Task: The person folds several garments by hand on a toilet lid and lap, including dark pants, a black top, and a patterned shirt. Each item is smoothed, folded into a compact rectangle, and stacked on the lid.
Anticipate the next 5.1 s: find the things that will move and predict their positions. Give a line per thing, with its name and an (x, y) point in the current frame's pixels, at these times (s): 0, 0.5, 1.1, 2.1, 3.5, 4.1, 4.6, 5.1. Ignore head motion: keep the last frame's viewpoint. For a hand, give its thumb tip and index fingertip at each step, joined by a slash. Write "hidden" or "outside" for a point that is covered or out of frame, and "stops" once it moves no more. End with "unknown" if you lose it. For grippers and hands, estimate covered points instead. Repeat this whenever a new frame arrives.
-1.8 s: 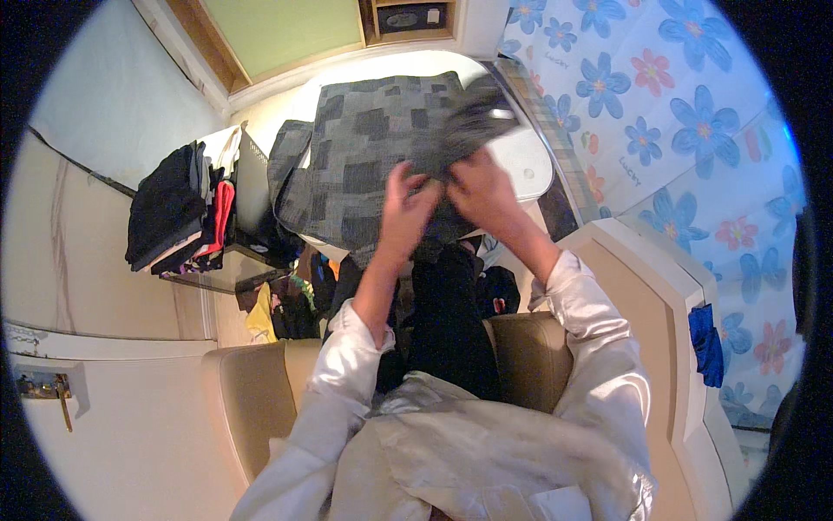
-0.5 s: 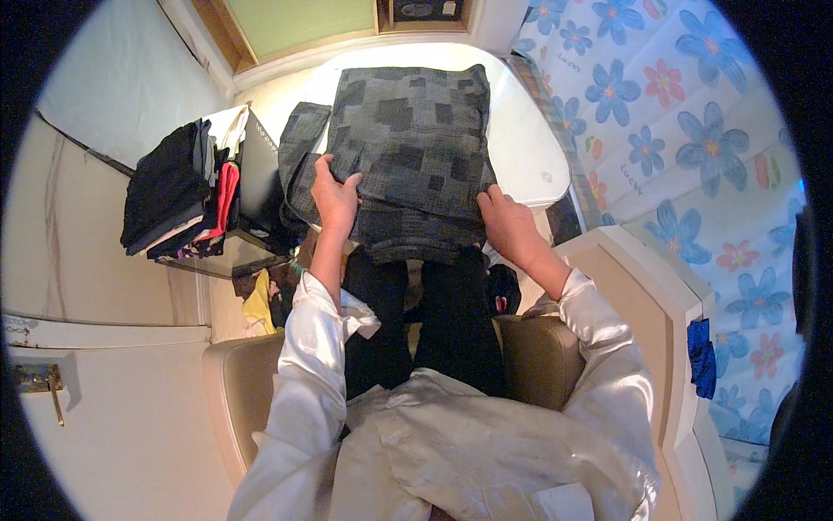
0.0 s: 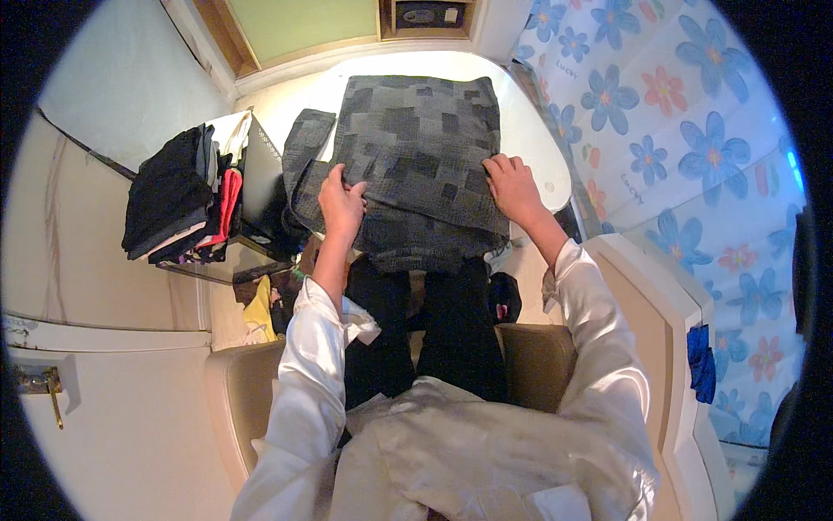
left hand: (363, 186)/(344, 168) (361, 185)/(342, 177) (354, 177)/(351, 191) (343, 166)/(332, 171) (338, 193)/(340, 169) (326, 222)/(319, 209) (319, 223)/(309, 211) (330, 220)/(324, 195)
right hand: (489, 183)/(484, 161) (463, 215)/(456, 186) (451, 214)/(443, 185) (501, 244)/(485, 224) (398, 110)/(408, 93) (454, 163)/(466, 142) (419, 158)/(437, 144) (431, 168)/(452, 154)

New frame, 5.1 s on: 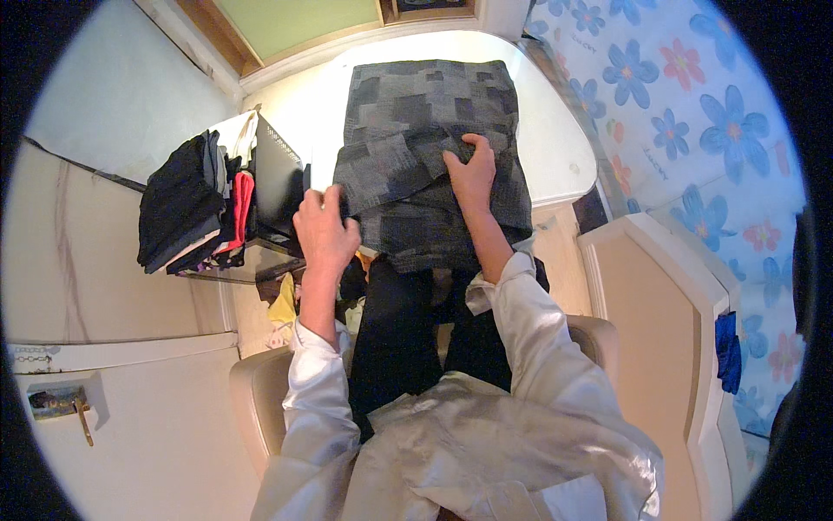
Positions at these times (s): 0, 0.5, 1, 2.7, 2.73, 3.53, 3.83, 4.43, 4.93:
left hand: (344, 216)/(336, 191) (361, 195)/(348, 188) (381, 173)/(370, 179) (399, 176)/(369, 164) (402, 175)/(373, 163) (400, 192)/(373, 164) (394, 201)/(373, 179) (403, 206)/(384, 184) (401, 207)/(383, 187)
right hand: (446, 154)/(467, 138) (449, 150)/(467, 135) (454, 145)/(470, 132) (455, 118)/(461, 114) (461, 119)/(466, 115) (468, 145)/(470, 138) (452, 140)/(448, 125) (460, 138)/(450, 125) (453, 146)/(448, 136)

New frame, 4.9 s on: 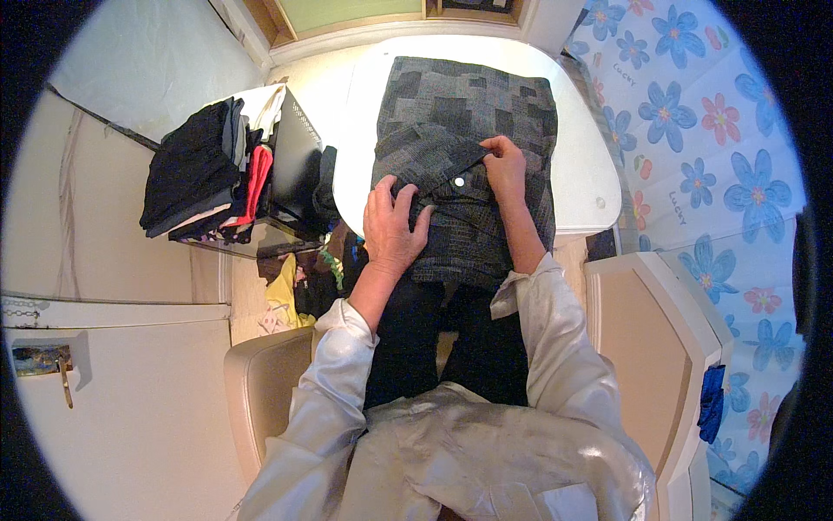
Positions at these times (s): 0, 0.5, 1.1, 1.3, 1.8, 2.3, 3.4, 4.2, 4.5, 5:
left hand: (426, 209)/(412, 187) (406, 211)/(395, 191) (389, 231)/(378, 217) (383, 223)/(374, 215) (390, 146)/(387, 136) (392, 135)/(383, 142) (386, 129)/(380, 142) (405, 139)/(384, 149) (406, 136)/(386, 147) (403, 132)/(386, 147)
right hand: (486, 156)/(483, 145) (490, 159)/(495, 146) (487, 158)/(488, 149) (484, 158)/(486, 146) (482, 163)/(485, 152) (473, 167)/(483, 156) (474, 165)/(466, 152) (482, 171)/(479, 147) (484, 173)/(487, 154) (482, 162)/(482, 147)

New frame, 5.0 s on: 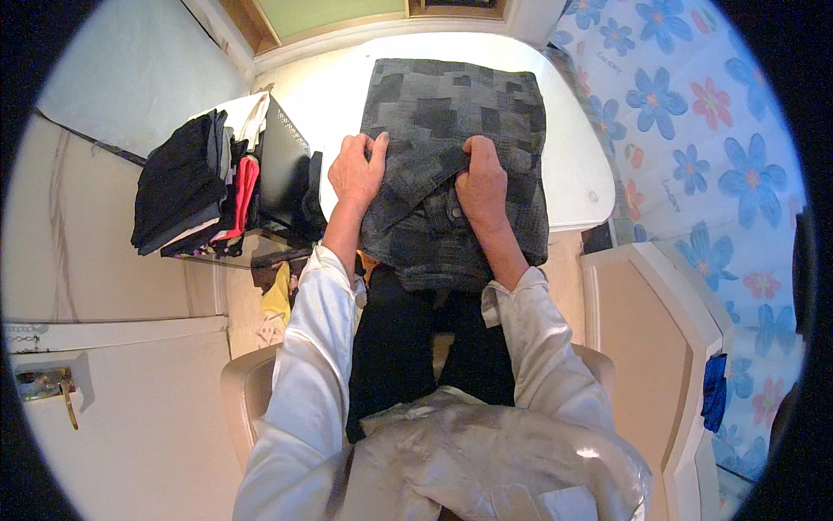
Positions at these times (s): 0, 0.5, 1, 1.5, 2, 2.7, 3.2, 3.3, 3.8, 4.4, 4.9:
left hand: (386, 136)/(369, 152) (409, 149)/(410, 140) (406, 143)/(398, 143) (405, 140)/(395, 144) (401, 140)/(394, 145) (383, 164)/(361, 148) (392, 236)/(374, 215) (387, 244)/(369, 225) (364, 170)/(352, 152) (372, 150)/(362, 149) (423, 180)/(413, 151)
right hand: (468, 162)/(467, 146) (473, 176)/(458, 159) (458, 212)/(467, 182) (459, 240)/(446, 214) (459, 237)/(449, 219) (471, 231)/(469, 223) (478, 222)/(475, 215) (479, 220)/(474, 215) (481, 213)/(474, 208) (486, 219)/(482, 216) (473, 228)/(468, 220)

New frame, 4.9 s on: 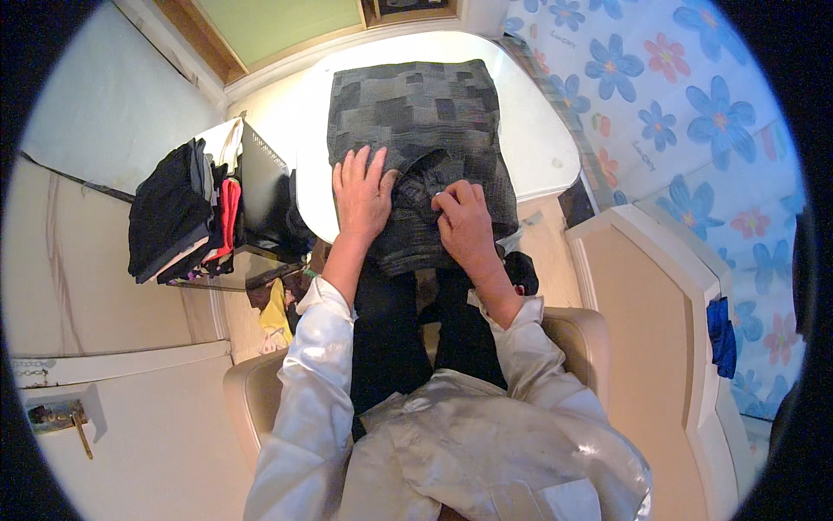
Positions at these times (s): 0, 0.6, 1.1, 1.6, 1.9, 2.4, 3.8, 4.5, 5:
left hand: (393, 175)/(380, 150) (408, 163)/(399, 138) (409, 205)/(390, 167) (364, 237)/(346, 220) (364, 235)/(348, 221) (361, 232)/(345, 221) (398, 200)/(369, 156) (372, 178)/(362, 159) (400, 198)/(380, 168)
right hand: (445, 212)/(439, 204) (417, 232)/(408, 222) (429, 188)/(429, 178) (417, 162)/(422, 143) (419, 161)/(421, 140) (421, 174)/(417, 148) (442, 169)/(439, 157) (400, 192)/(401, 178) (414, 177)/(408, 154)

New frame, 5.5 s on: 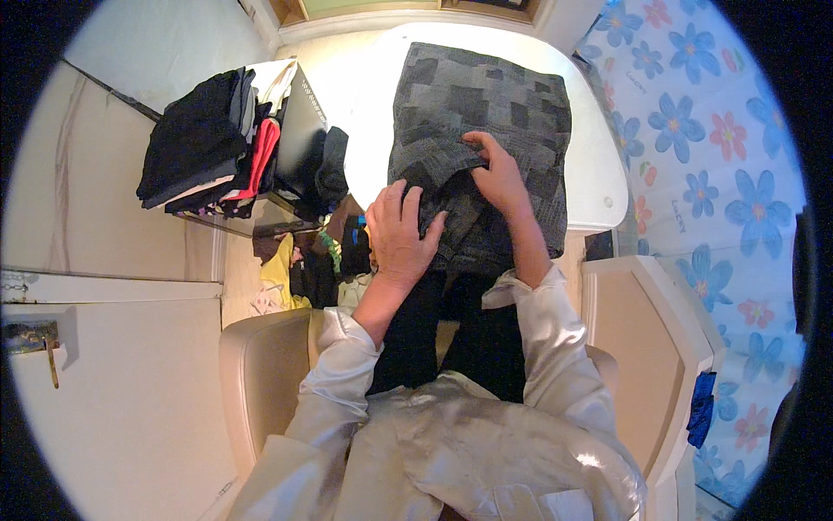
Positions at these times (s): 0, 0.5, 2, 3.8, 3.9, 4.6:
left hand: (440, 217)/(419, 188) (442, 217)/(412, 187) (432, 230)/(418, 200) (437, 173)/(422, 165) (449, 183)/(434, 169) (488, 148)/(496, 130)
right hand: (475, 170)/(468, 138) (434, 141)/(438, 126) (447, 154)/(443, 133) (497, 162)/(502, 146) (502, 164)/(507, 147) (531, 224)/(545, 200)

